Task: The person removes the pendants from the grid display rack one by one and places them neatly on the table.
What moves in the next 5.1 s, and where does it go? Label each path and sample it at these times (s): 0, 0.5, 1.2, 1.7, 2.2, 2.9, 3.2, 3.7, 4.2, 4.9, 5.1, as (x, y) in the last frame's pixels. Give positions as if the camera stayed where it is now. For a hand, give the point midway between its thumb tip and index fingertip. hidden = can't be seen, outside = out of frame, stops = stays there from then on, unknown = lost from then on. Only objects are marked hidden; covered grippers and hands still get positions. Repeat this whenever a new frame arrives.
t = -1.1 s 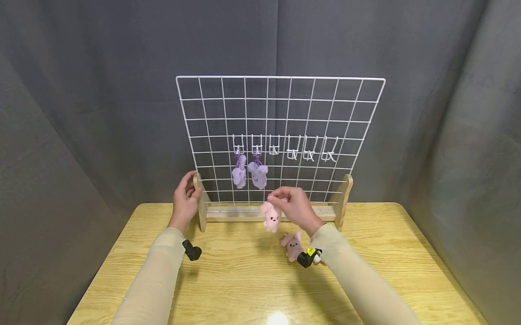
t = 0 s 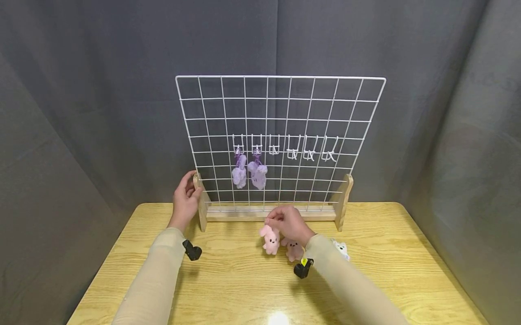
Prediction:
pink plush bunny pendant: (271, 240) (271, 252) stops
right hand: (267, 218) (266, 228) (267, 229) (268, 223) (268, 205) (267, 183) (265, 175) (259, 167) stops

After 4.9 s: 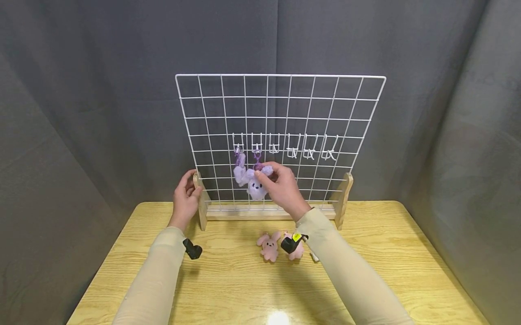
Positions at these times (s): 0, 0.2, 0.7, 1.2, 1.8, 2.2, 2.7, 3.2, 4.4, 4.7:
purple plush bunny pendant: (257, 183) (257, 183) (257, 184) (254, 194) (249, 204) (245, 213) (246, 226) (244, 237) (241, 251) (240, 251)
right hand: (258, 170) (258, 169) (258, 171) (255, 179) (252, 190) (249, 198) (248, 207) (247, 217) (248, 231) (249, 232)

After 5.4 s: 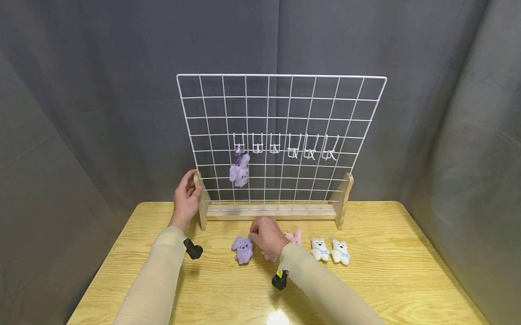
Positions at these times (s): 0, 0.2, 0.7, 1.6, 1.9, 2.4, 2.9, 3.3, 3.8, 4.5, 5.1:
purple plush bunny pendant: (239, 172) (239, 172) (239, 172) (239, 172) (235, 174) (237, 173) (232, 178) (229, 183) (229, 186) (225, 195) (225, 212)
right hand: (251, 230) (252, 227) (256, 199) (248, 167) (245, 166) (241, 165) (237, 169) (239, 168) (239, 170) (232, 180) (231, 193)

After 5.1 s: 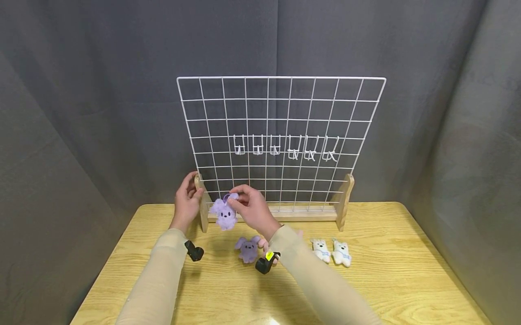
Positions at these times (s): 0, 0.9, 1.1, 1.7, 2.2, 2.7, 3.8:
purple plush bunny pendant: (225, 214) (221, 242) (221, 246) (221, 254) (220, 253) (223, 251) (225, 250)
right hand: (232, 195) (227, 223) (226, 227) (227, 233) (229, 232) (232, 229) (262, 230)

